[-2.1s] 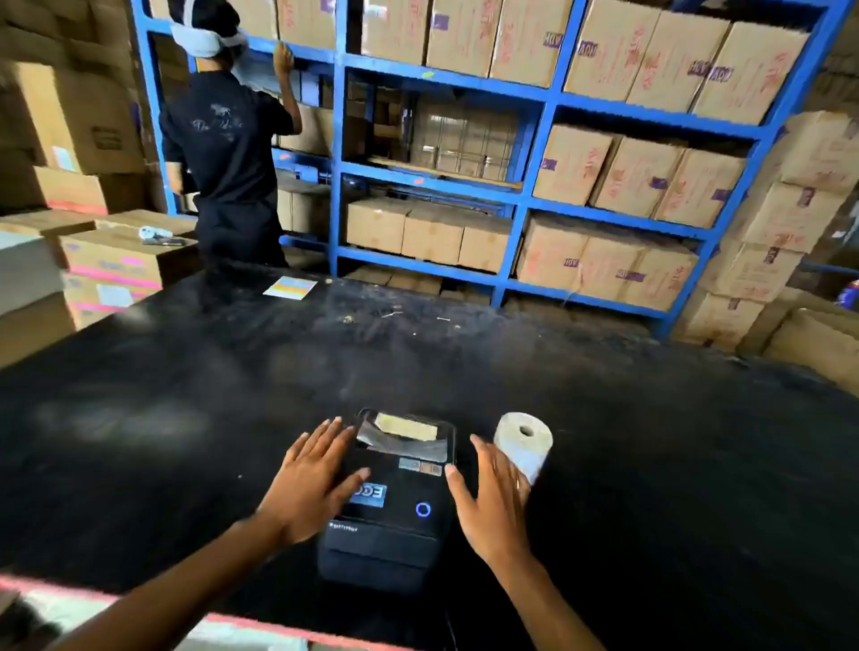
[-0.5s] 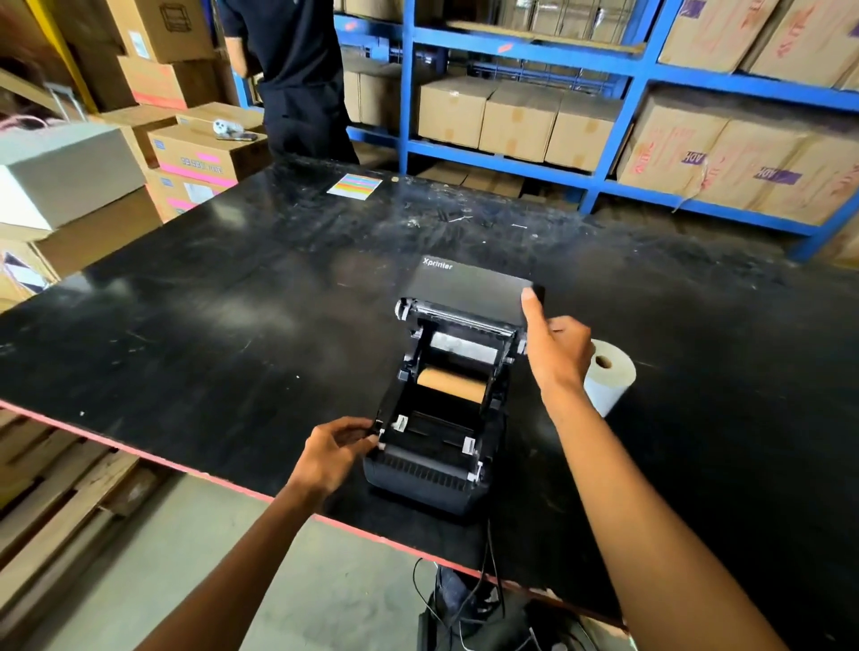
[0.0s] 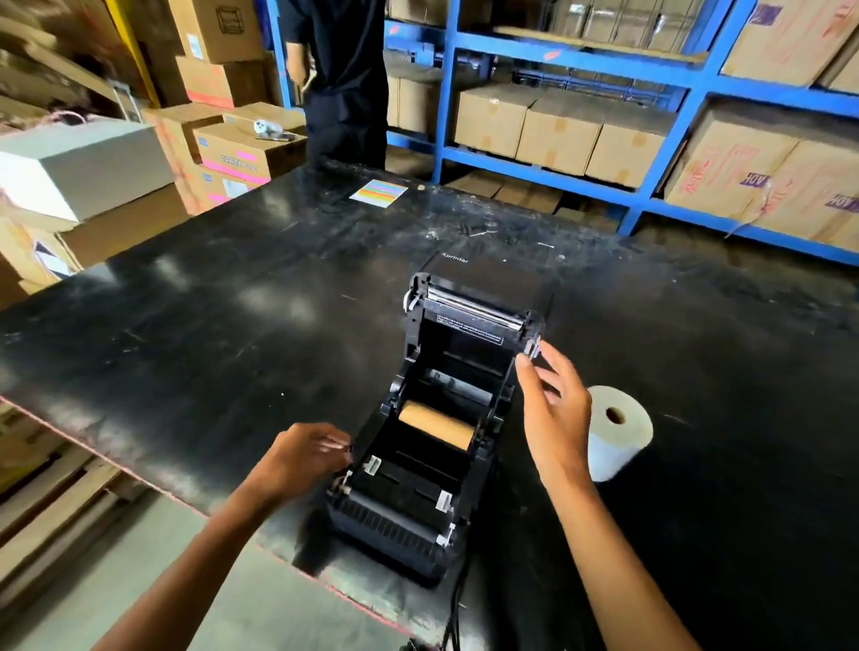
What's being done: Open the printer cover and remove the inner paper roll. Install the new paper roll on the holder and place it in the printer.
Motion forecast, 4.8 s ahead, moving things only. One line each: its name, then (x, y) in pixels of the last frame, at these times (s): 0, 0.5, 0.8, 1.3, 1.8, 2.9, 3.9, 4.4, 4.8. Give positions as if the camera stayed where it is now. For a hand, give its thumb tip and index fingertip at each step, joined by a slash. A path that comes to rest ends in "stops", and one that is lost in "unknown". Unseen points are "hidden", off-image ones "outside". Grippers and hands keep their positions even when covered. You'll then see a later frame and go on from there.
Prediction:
empty brown cardboard core: (436, 425) (439, 422) (470, 399) (632, 489) (648, 550) (589, 545) stops
white label paper roll: (615, 432) (615, 432) (615, 432) (615, 432) (615, 432) (615, 432) (638, 467) (680, 494) (695, 515)
black roll holder spindle: hidden (484, 441) (520, 422) (680, 522) (692, 572) (591, 577) stops
black roll holder end plate: hidden (403, 404) (435, 368) (593, 440) (573, 501) (583, 506) hidden hidden hidden
strip of brown tape: (568, 430) (568, 430) (568, 430) hidden hidden hidden (649, 443) (721, 511) (761, 546)
left hand: (343, 461)/(349, 449) (398, 415)/(402, 401) (427, 394)/(436, 361) (592, 456)/(592, 437) (575, 518)/(578, 498) (573, 519)/(569, 504) (623, 425)/(634, 454) (708, 494)/(663, 464) (719, 509)/(669, 481)
right hand: (524, 356)/(534, 342) (455, 448)/(473, 432) (499, 426)/(518, 409) (676, 520)/(694, 511) (697, 567)/(705, 556) (657, 550)/(661, 551) (670, 479)/(659, 476) (718, 503)/(718, 483) (757, 521)/(760, 524)

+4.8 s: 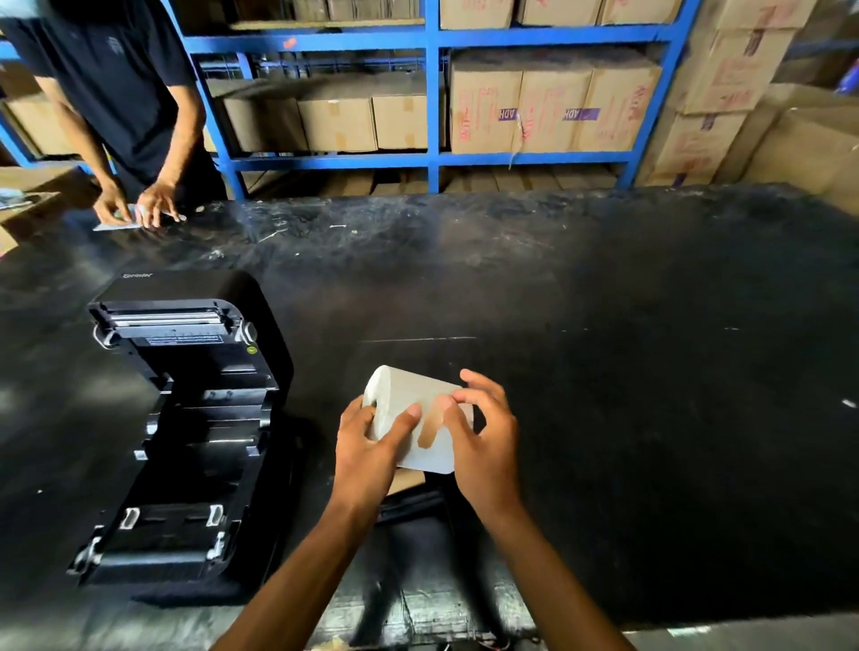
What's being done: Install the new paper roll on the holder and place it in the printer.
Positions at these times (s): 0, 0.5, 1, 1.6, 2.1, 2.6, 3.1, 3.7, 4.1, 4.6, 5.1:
white label paper roll: (413, 419) (384, 430) (343, 437) (348, 414) (356, 397) (393, 392) (430, 382) (432, 394) (406, 390) (373, 389) (299, 412)
black roll holder spindle: (409, 505) (409, 505) (391, 513) (443, 387) (433, 380) (405, 374) (380, 368) (383, 382) (355, 382) hidden hidden
black roll holder end plate: hidden hidden hidden hidden hidden hidden hidden (358, 419) (347, 374) (315, 375) hidden
strip of brown tape: (432, 423) (485, 517) stops
left hand: (416, 406)/(400, 399) (363, 408)/(374, 421) (317, 410)/(324, 422) (306, 392)/(319, 395) (320, 375)/(335, 378) (366, 364)/(359, 364) (362, 393)/(363, 394) (362, 428)/(357, 414) (352, 402)/(344, 372) (312, 409)/(314, 385) (219, 395)/(258, 413)
right hand: (447, 402)/(444, 404) (483, 508)/(486, 507) (428, 497)/(443, 496) (489, 380)/(489, 379) (445, 380)/(453, 352) (424, 360)/(436, 335) (458, 354)/(448, 356) (457, 366)/(446, 366) (429, 361)/(423, 356) (395, 359)/(395, 347) (315, 391)/(339, 353)

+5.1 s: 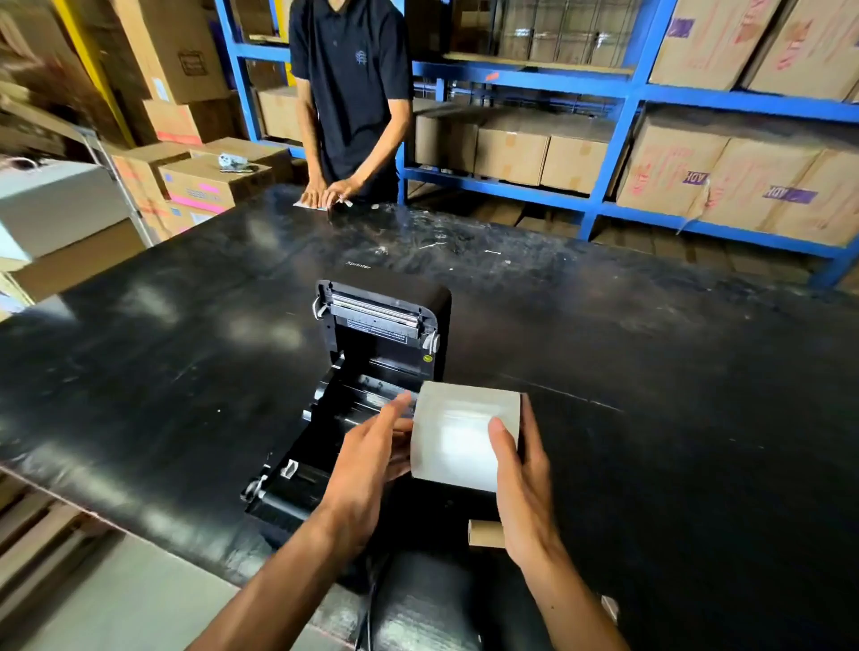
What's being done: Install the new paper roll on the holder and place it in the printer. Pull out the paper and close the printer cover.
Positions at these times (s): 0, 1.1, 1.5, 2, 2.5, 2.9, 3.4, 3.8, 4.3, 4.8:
white label paper roll: (464, 436) (330, 410) (337, 413) (343, 419) (341, 423) stops
left hand: (410, 398)/(435, 426) (315, 398)/(316, 411) (323, 405)/(328, 406) (323, 423)/(331, 417) (318, 427)/(304, 434) (318, 435)/(301, 445) (301, 445)/(296, 438) (297, 455)/(294, 440) (297, 451)/(290, 443) (305, 449)/(295, 443)
right hand: (489, 424)/(514, 393) (343, 415)/(384, 383) (344, 419)/(388, 388) (353, 440)/(393, 404) (366, 453)/(370, 470) (360, 460)/(358, 475) (360, 477)/(357, 481) (359, 479)/(347, 484) (356, 478)/(345, 491) (360, 482)/(349, 494)

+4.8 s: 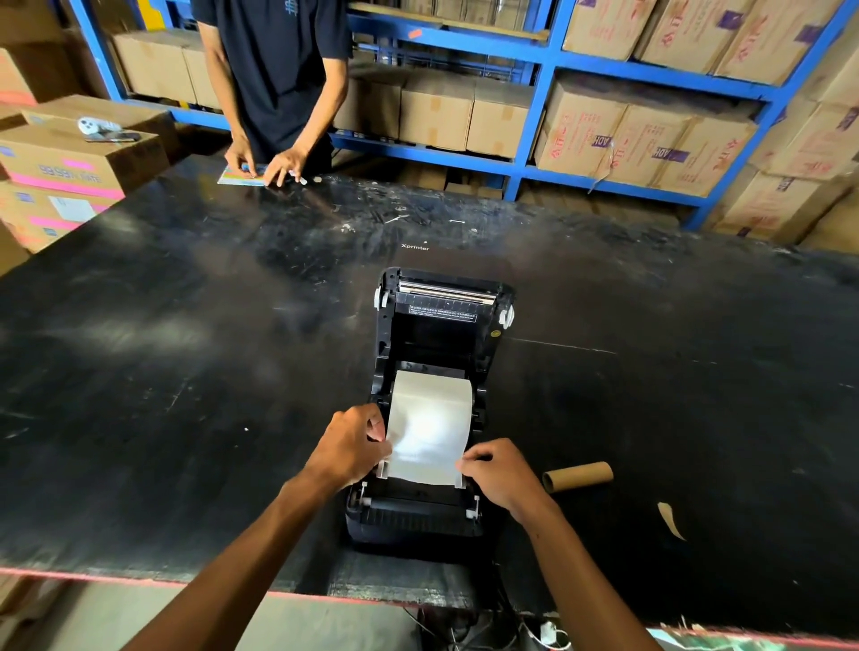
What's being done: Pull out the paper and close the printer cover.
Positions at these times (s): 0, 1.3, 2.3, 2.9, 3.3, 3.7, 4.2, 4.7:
black label printer with hinged cover: (435, 365) (435, 365) (435, 365) (435, 365) (435, 365) (435, 365) (434, 356) (429, 417)
left hand: (388, 445)/(384, 441) (383, 448)/(381, 443) (384, 512)/(395, 508) (380, 572)/(387, 573) (374, 596)/(381, 598) (324, 461)/(347, 493) (326, 452)/(351, 500) (323, 429)/(328, 450)
right hand: (457, 463)/(454, 476) (458, 461)/(456, 469) (454, 520)/(448, 530) (442, 590)/(439, 598) (435, 607)/(437, 617) (474, 413)/(472, 406) (487, 299)/(491, 285) (478, 474)/(526, 407)

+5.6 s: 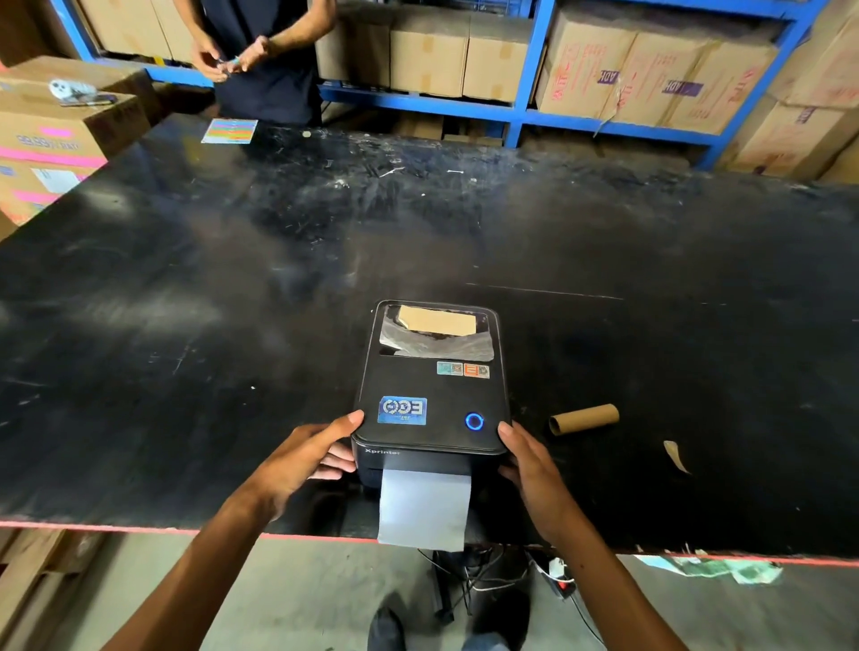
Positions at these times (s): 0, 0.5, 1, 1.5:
right hand: (493, 429)/(476, 415) (494, 429)/(480, 418) (497, 431)/(486, 414) (497, 428)/(493, 412)

